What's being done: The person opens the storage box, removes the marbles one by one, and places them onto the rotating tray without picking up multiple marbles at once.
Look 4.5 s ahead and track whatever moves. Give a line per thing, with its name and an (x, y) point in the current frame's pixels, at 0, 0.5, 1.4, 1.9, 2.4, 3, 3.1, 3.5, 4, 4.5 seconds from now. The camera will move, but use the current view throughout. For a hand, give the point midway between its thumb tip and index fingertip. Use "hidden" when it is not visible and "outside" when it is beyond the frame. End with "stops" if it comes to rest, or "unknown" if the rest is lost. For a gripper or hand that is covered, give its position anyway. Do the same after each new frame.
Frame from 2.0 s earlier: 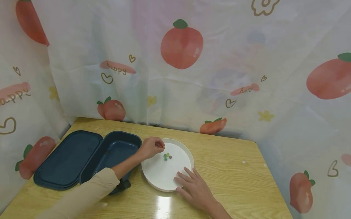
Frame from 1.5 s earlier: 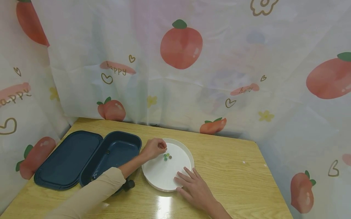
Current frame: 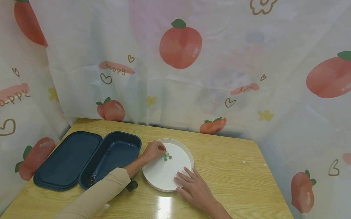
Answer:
left hand: (171, 151) (172, 151) (172, 151) (173, 151) (173, 151) (172, 147) (172, 146) (165, 141) (133, 141) (120, 148)

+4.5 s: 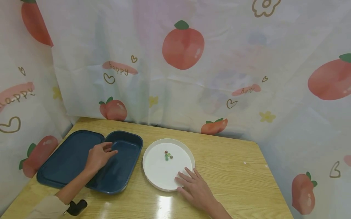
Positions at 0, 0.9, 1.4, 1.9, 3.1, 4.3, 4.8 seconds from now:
blue-green glass marble: hidden hidden hidden hidden (120, 148) (154, 142) (164, 144)
left hand: (122, 147) (120, 149) (120, 150) (122, 149) (128, 147) (161, 141) (171, 143)

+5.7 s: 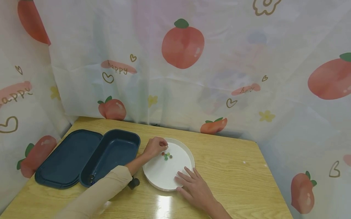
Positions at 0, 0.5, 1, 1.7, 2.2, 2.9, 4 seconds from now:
left hand: (174, 146) (174, 148) (174, 149) (174, 150) (174, 149) (174, 138) (142, 145)

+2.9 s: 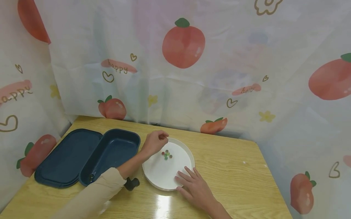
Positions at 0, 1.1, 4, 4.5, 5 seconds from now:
left hand: (174, 137) (142, 144) unknown

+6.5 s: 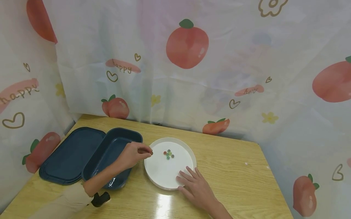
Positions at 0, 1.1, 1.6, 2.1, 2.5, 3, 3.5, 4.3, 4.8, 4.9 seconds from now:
amber glass marble: (151, 154) (171, 160) (171, 163) (169, 163) (169, 163) (169, 163) (169, 164) (168, 171) stops
left hand: (158, 153) (178, 159) (177, 163) (176, 162) (176, 164) (175, 164) (176, 164) (165, 155) (138, 160) (134, 162)

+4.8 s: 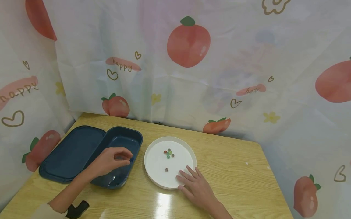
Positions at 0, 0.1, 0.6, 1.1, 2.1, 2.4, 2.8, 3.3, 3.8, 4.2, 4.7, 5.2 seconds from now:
dark glass marble: hidden hidden hidden hidden (119, 177) (122, 167) (131, 159) (148, 158) (157, 155) (164, 157) (166, 160) (167, 161)
left hand: (138, 159) (134, 161) (126, 174) (127, 180) (128, 177) (130, 168) (138, 160) (154, 159) (164, 155) (171, 157) (173, 160) (174, 163)

